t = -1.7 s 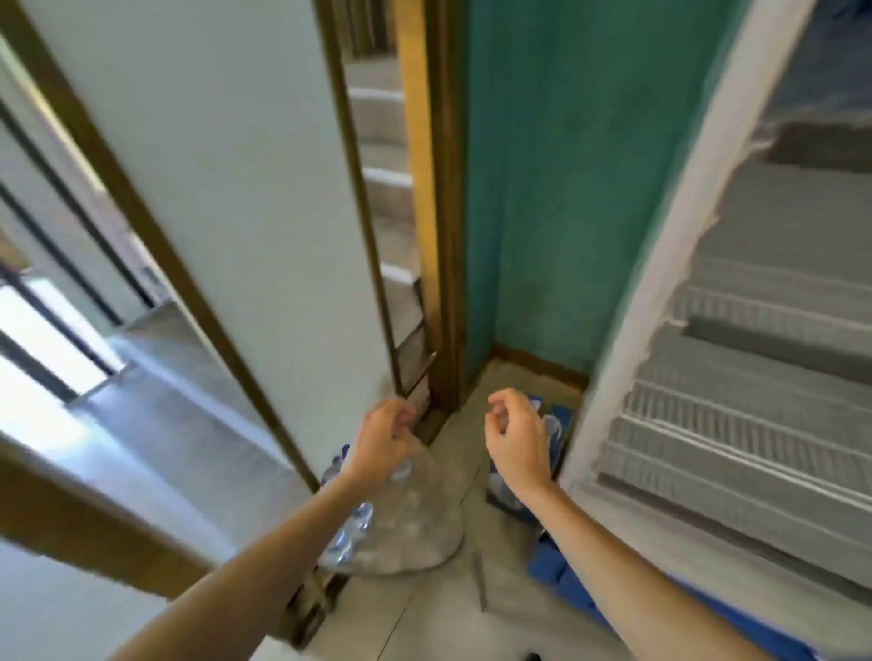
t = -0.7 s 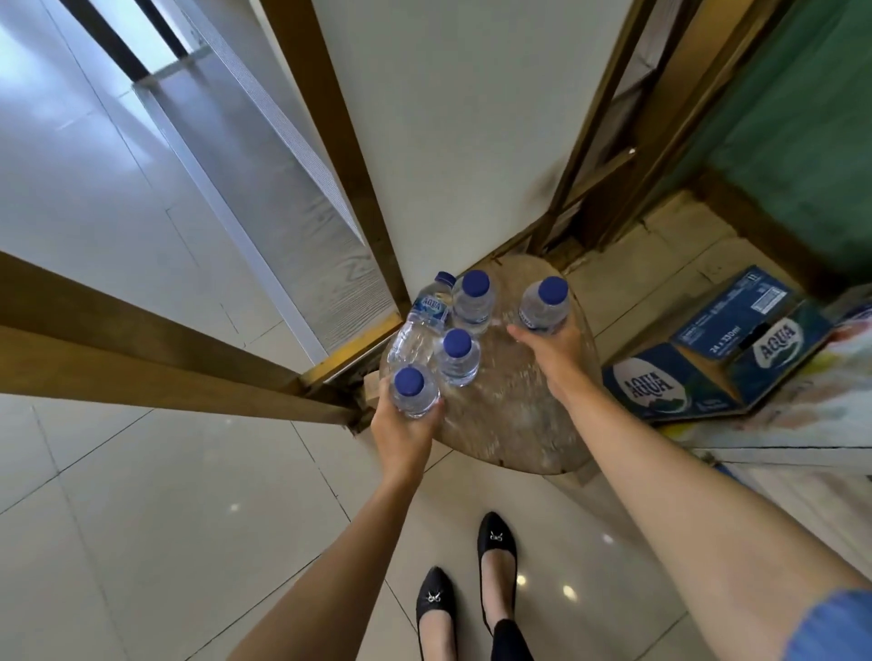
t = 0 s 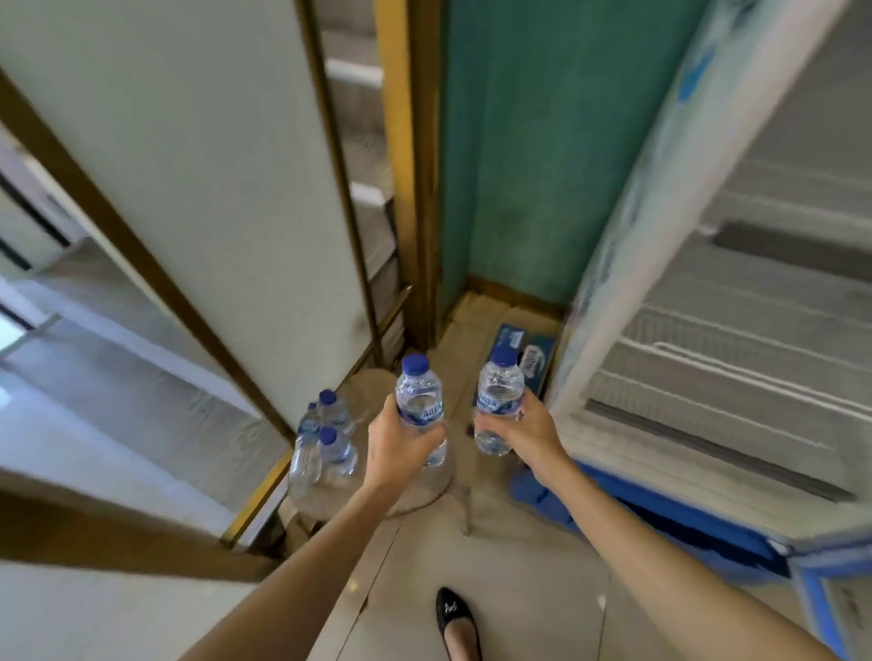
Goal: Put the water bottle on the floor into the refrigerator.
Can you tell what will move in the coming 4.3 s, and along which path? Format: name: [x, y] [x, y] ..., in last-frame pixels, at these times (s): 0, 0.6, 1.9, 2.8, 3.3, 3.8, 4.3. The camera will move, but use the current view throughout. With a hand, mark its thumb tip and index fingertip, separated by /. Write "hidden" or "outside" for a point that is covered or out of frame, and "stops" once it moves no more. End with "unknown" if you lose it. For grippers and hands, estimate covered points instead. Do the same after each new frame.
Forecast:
small blue-capped water bottle: [421, 409] outside outside outside outside outside outside
small blue-capped water bottle: [499, 399] outside outside outside outside outside outside
left hand: [442, 429]/[422, 402] outside outside outside outside outside outside
right hand: [472, 422]/[490, 393] outside outside outside outside outside outside

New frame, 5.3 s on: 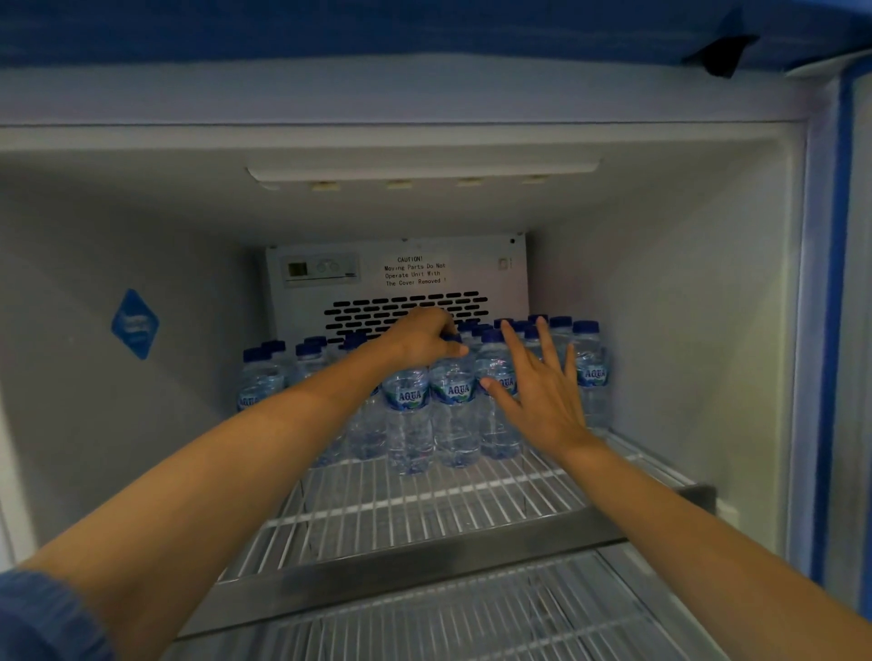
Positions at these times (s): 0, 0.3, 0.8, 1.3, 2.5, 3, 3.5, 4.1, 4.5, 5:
small blue-capped water bottle: hidden hidden hidden hidden hidden hidden hidden [255, 451] [332, 424] [348, 417]
small blue-capped water bottle: hidden hidden hidden hidden hidden outside outside [419, 400] [421, 420] [420, 432]
left hand: [467, 349]/[452, 340] [468, 354]/[455, 334] [327, 443]/[336, 428] unknown
right hand: [486, 373]/[512, 320] [486, 375]/[511, 322] [364, 465]/[365, 463] outside unknown

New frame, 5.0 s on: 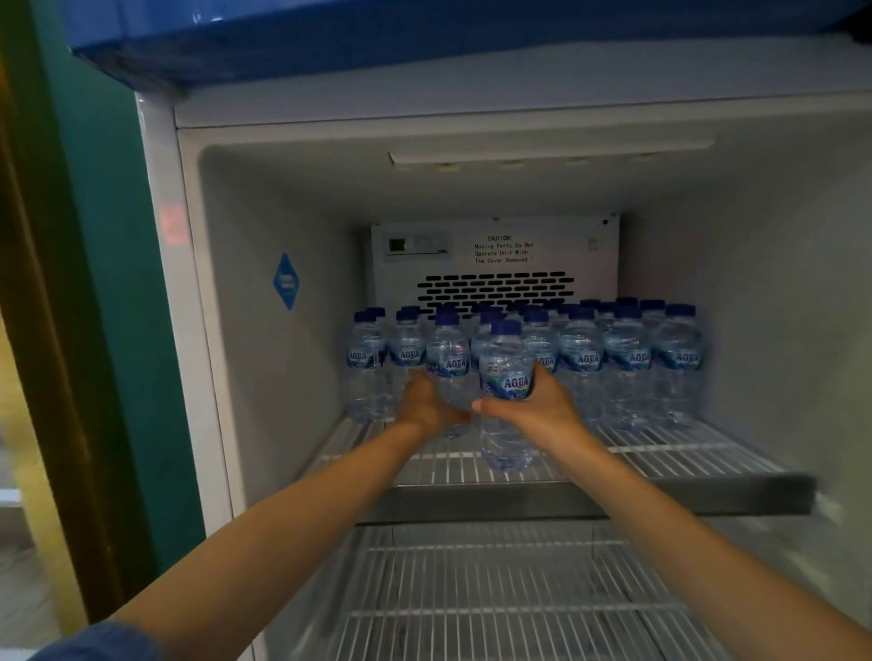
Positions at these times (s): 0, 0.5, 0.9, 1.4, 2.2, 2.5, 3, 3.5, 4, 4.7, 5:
small blue-capped water bottle: [507, 394] [506, 394] [494, 388] [410, 386] [404, 375] stops
left hand: [479, 416]/[434, 376] [471, 418]/[444, 380] [437, 425]/[422, 387] [430, 434]/[410, 392] [430, 410]/[398, 369] [429, 412]/[395, 367] [385, 417]/[379, 387] outside outside outside outside
right hand: [472, 407]/[497, 366] [469, 408]/[497, 367] [459, 410]/[481, 374] [384, 402]/[417, 372] [452, 475]/[445, 453] [451, 478]/[443, 454] [447, 465]/[447, 449] outside outside outside outside

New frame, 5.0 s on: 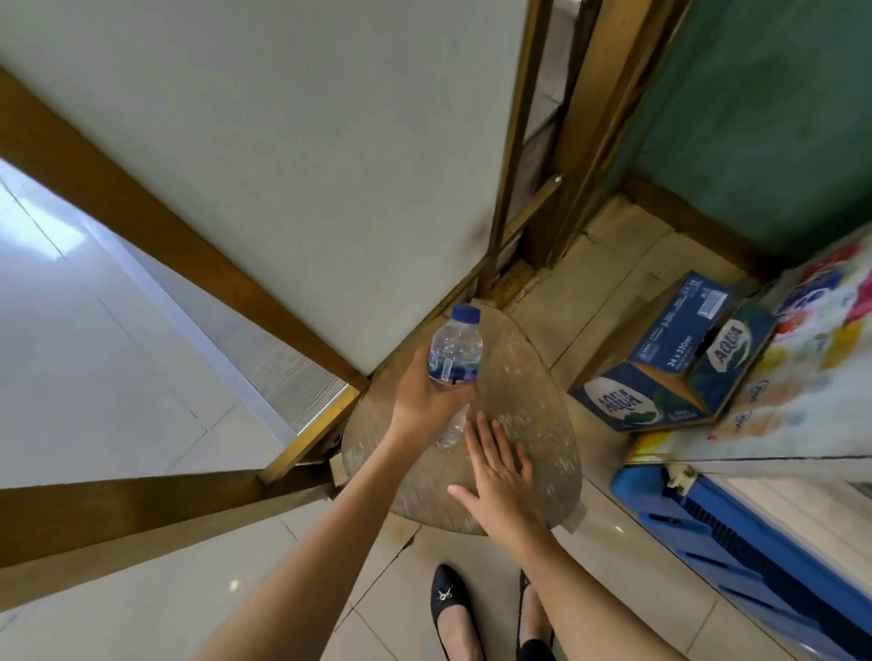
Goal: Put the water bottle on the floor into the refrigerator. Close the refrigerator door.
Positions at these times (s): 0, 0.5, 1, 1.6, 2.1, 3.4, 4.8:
right hand: [446, 486]/[470, 426] outside unknown

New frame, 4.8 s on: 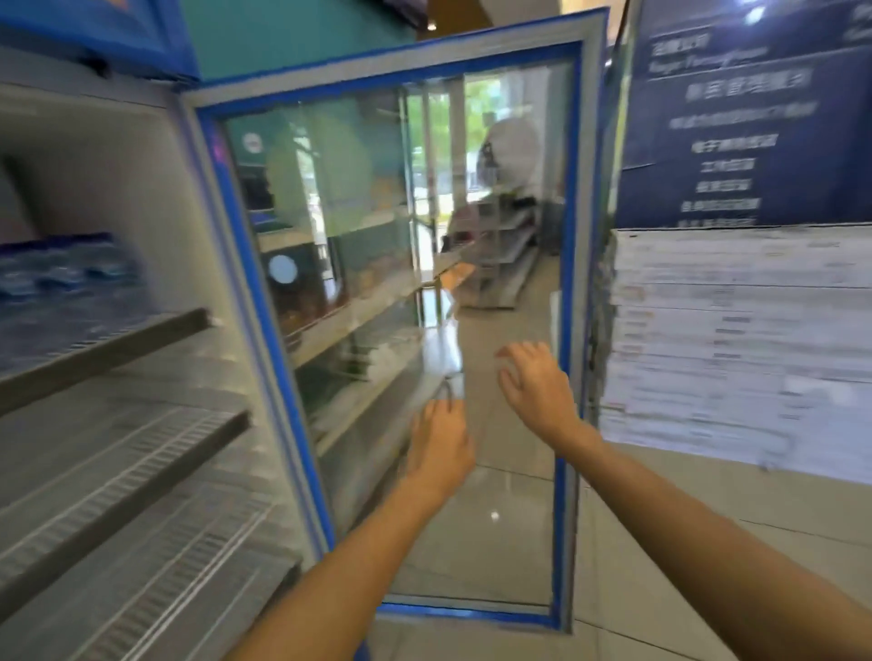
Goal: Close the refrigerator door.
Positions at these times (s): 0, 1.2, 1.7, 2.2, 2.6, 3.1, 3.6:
blue-framed glass refrigerator door: [416, 341] [462, 370] [399, 487] [172, 551] [64, 485] outside outside
left hand: [459, 441]/[454, 425] [593, 437]/[570, 437] [498, 607]/[447, 610] outside outside outside outside
right hand: [504, 367]/[504, 368] [567, 389]/[584, 354] [411, 597]/[381, 575] outside outside outside outside

